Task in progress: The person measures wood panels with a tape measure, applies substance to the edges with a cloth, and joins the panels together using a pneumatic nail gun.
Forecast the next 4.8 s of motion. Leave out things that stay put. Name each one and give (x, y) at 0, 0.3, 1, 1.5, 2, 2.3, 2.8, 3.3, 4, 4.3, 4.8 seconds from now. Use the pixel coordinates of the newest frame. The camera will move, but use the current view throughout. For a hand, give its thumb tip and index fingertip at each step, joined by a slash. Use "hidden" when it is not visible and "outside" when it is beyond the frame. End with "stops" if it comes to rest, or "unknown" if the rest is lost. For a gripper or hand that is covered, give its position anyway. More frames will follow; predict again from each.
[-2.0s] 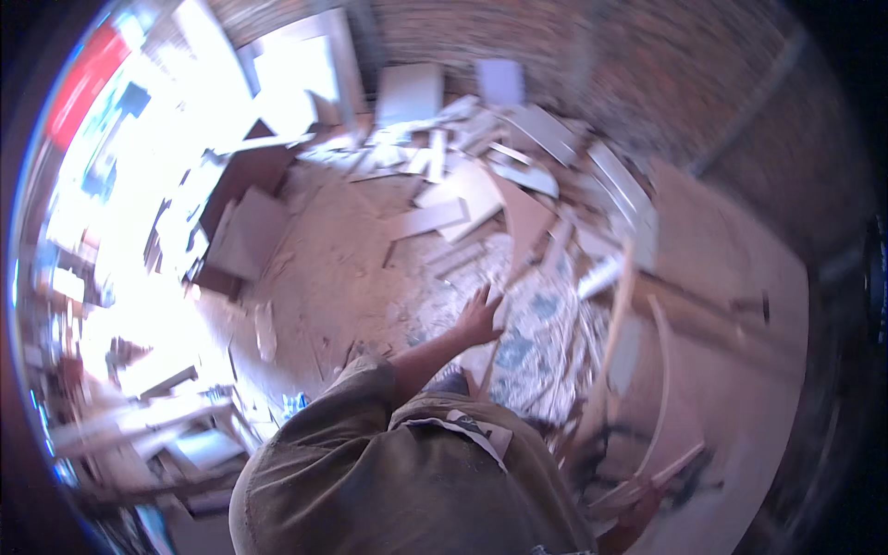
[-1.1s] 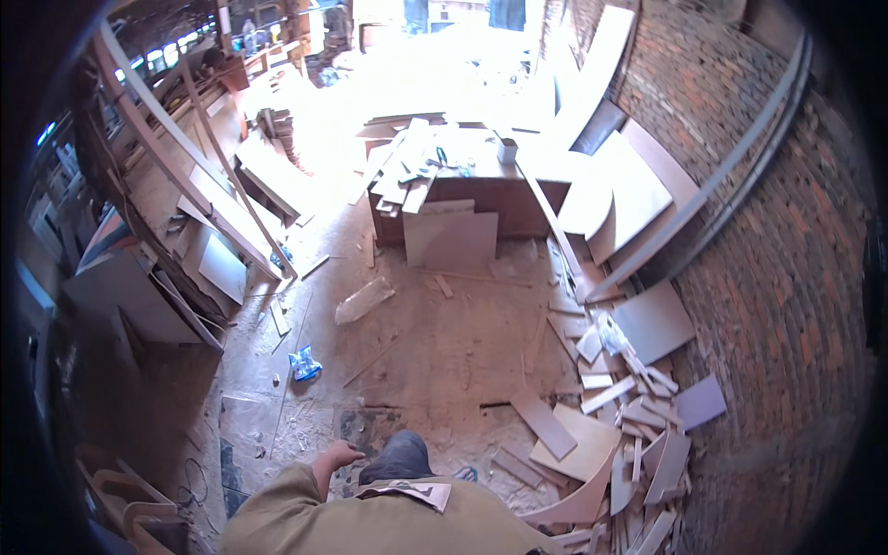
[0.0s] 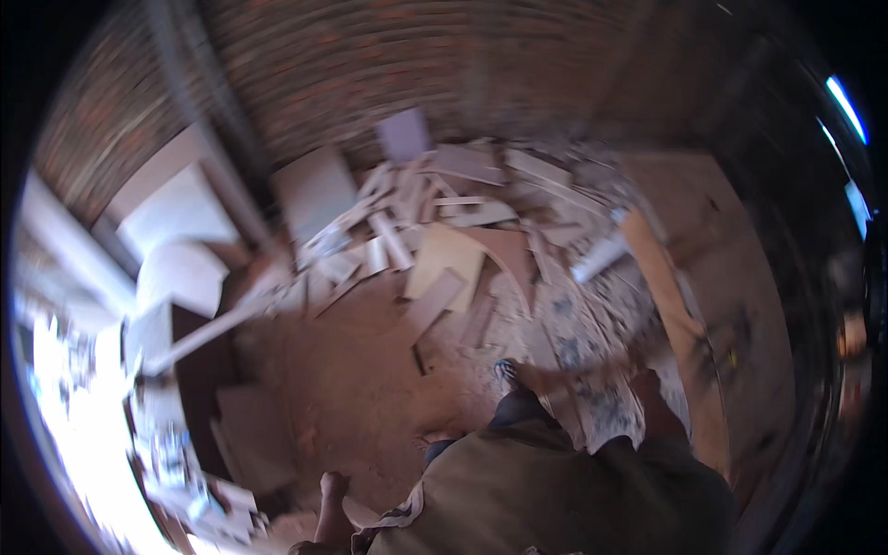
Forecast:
T-shaped wooden saw fence: (721, 333) (721, 333) (721, 333) (721, 333) (721, 333) (721, 333) (721, 333) (696, 242) (698, 251) (696, 251) (693, 257)
left hand: (351, 479)/(342, 480) (397, 371)/(385, 372) (583, 283)/(577, 283) (593, 294)/(580, 295) (605, 307)/(597, 316) (616, 243)/(595, 239) (620, 200)/(608, 202) (627, 208)/(616, 212) (631, 213)/(624, 214) (639, 208)/(630, 210) (629, 222)/(620, 220)
right hand: (633, 382)/(636, 384) (576, 474)/(577, 479) (676, 349)/(682, 347) (675, 287)/(684, 279) (675, 290)/(681, 281) (680, 300)/(686, 294) (672, 340)/(675, 349) (688, 326)/(676, 337) (694, 325)/(683, 340) stops

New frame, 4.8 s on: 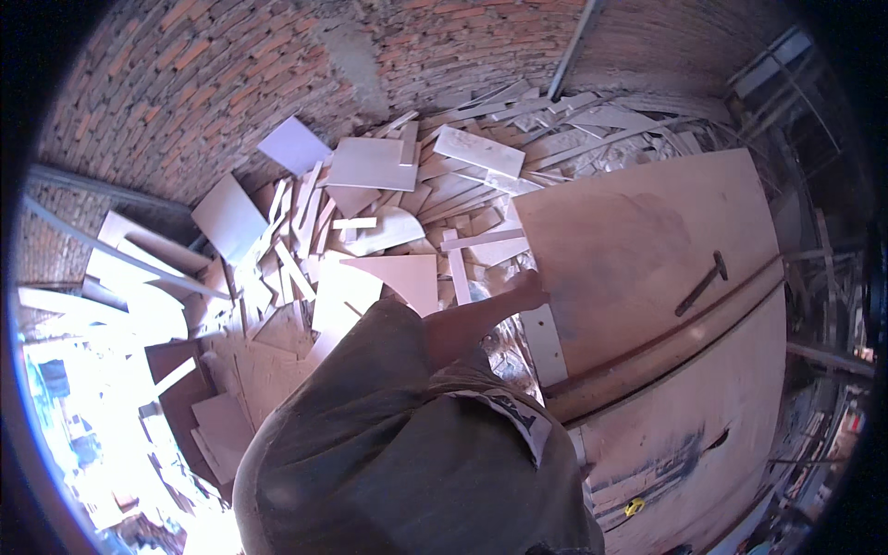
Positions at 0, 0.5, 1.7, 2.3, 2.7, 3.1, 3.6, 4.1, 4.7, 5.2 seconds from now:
T-shaped wooden saw fence: (645, 361) (651, 354) (645, 362) (664, 363) (667, 423) (659, 495) (664, 493) (659, 448) (704, 398) (702, 404)
left hand: (548, 297)/(540, 285) (549, 298)/(539, 292) (550, 299)/(535, 293) (537, 290)/(525, 272) (523, 315)/(512, 302) (537, 405)/(524, 397) (545, 473)/(563, 454) (529, 389)/(525, 388) (649, 305)/(641, 296) (673, 308)/(667, 295)
right hand: (601, 458)/(588, 459) (606, 451)/(593, 453) (599, 461)/(584, 458) (591, 462)/(579, 459) (595, 521)/(587, 517) outside (526, 506)/(559, 493) (538, 486)/(571, 481) (586, 459)/(603, 464) (489, 495)/(495, 499)

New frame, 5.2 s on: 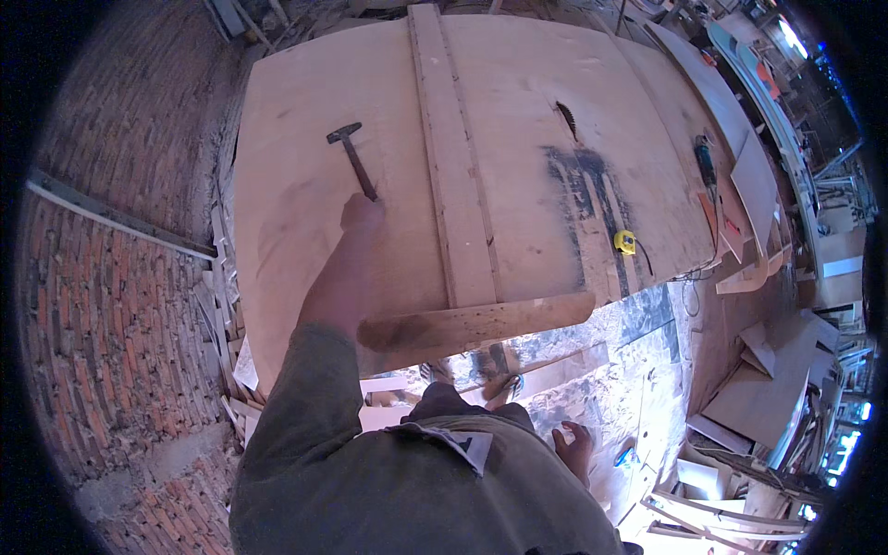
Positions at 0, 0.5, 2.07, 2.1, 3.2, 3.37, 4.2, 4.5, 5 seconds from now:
T-shaped wooden saw fence: (461, 208) (461, 208) (476, 231) (475, 230) (422, 335) (426, 346) (415, 315) (385, 290) (412, 177)
hammer: (355, 160) (384, 223) (502, 260) (502, 264) (478, 158) (451, 162) (578, 180) (650, 194) (656, 219)
left hand: (381, 202)/(368, 207) (395, 251)/(383, 268) (479, 324)/(486, 338) (480, 325)/(488, 338) (432, 501)/(431, 494) (443, 510)/(442, 504) (434, 512)/(438, 501) (383, 492)/(379, 478) (387, 333)/(379, 324)
right hand: (558, 432)/(566, 424) (545, 355)/(548, 343) (516, 269)/(500, 256) (517, 270)/(502, 258) (497, 180)/(488, 155) (472, 183)/(460, 159) (588, 199)/(583, 179) (658, 220)/(659, 205) (614, 264)/(620, 235)

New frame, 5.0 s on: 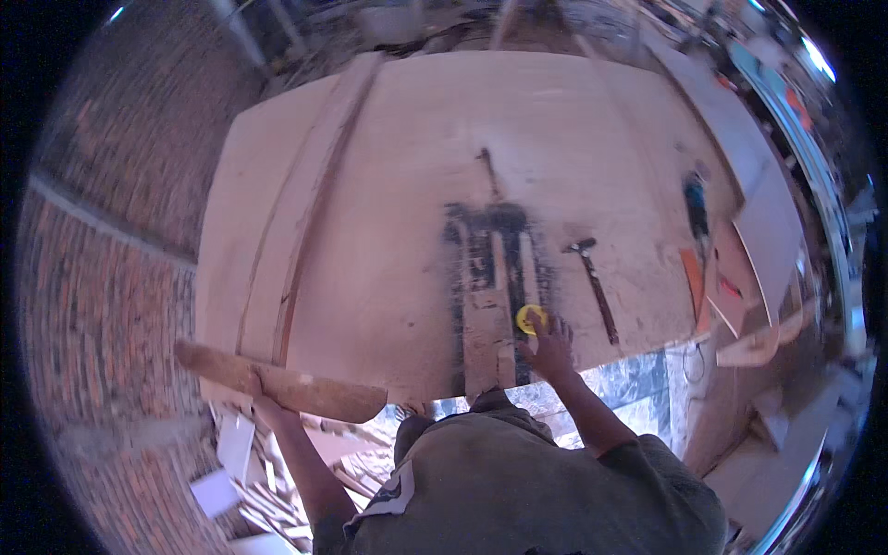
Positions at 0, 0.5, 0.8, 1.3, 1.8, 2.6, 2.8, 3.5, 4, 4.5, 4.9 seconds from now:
T-shaped wooden saw fence: (283, 250) (318, 249) (775, 285) stops
yellow tape measure: (530, 319) (530, 319) (530, 319) (530, 319) (517, 303) (723, 367) (724, 384) (696, 396) (707, 370) (733, 361) (749, 394)
left hand: (250, 376)/(259, 366) (299, 359)/(312, 370) (331, 385)/(331, 403) (495, 416)/(484, 417) (517, 311)/(510, 290) (721, 361)/(711, 367) (720, 378)/(712, 391) (691, 385)/(689, 387) (702, 357)/(695, 362) (727, 352)/(719, 357) (732, 398)/(732, 391)
right hand: (521, 342)/(534, 308) (555, 421)/(575, 409) (515, 499)/(526, 495) (558, 487)/(563, 480) (623, 510)/(622, 509) (735, 394)/(739, 386) (737, 403)/(738, 397) (727, 315)/(720, 313) (724, 328)/(718, 323) (728, 346)/(736, 335) (742, 395)/(748, 380)

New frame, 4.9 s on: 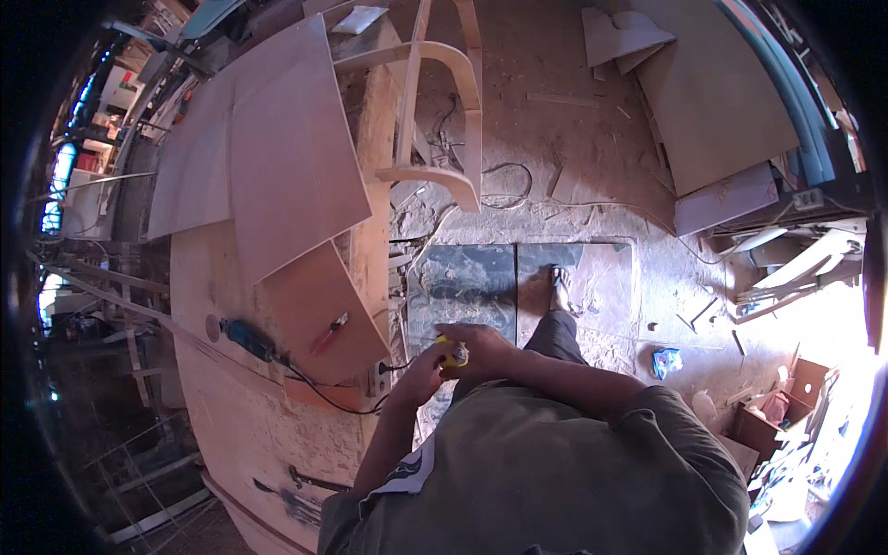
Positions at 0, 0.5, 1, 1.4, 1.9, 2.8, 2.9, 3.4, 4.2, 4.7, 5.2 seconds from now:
yellow tape measure: (451, 354) (526, 264) (403, 208) (409, 203) (411, 183) (406, 181) (405, 181) (412, 205) (481, 356) (370, 402) (400, 348)
left hand: (458, 365)/(457, 343) (526, 290)/(513, 279) (447, 195)/(432, 181) (464, 182)/(450, 165) (469, 166)/(451, 158) (442, 158)/(431, 165) (442, 158)/(431, 165) (433, 192)/(421, 201) (474, 334)/(478, 335) (368, 380)/(375, 373) (327, 375)/(338, 375)
right hand: (446, 374)/(437, 330) (534, 271)/(526, 262) (483, 225)/(481, 225) (471, 222)/(470, 223) (471, 223)/(469, 221) (469, 221)/(468, 221) (469, 221)/(468, 221) (496, 226)/(496, 228) (468, 323)/(461, 323) (390, 414)/(359, 373) (425, 347)/(420, 334)

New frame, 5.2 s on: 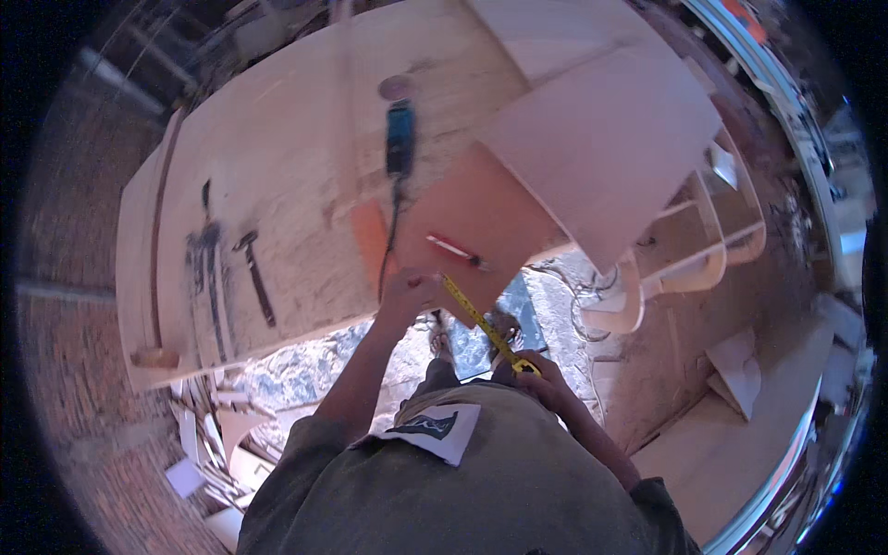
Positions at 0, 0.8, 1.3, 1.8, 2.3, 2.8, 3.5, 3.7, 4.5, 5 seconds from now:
yellow tape measure: (524, 368) (560, 354) (560, 352) (504, 297) (562, 329) (533, 300) (559, 251) (519, 264) (410, 361) (377, 355)
small reddish plywood panel: (475, 233) (470, 233) (459, 233) (435, 241) (453, 255) (496, 309) (406, 362) (382, 378) (258, 386) (260, 396)
pen with black cap: hidden hidden hidden hidden hidden hidden (616, 223) (579, 235) hidden hidden
left hand: (432, 275)/(434, 285) (449, 310)/(446, 327) (422, 292)/(431, 297) (349, 280)/(361, 283) (391, 316)/(395, 298) (437, 377)/(437, 341) (362, 456)/(350, 425) (340, 465)/(329, 436) (298, 447)/(288, 434) (310, 450)/(300, 440)
right hand: (518, 376)/(513, 356) (560, 349)/(551, 342) (562, 339)/(552, 329) (512, 279)/(497, 268) (556, 313)/(549, 295) (532, 311)/(519, 289) (569, 262)/(541, 241) (526, 277)/(497, 256) (403, 365)/(411, 358) (370, 364)/(368, 350)

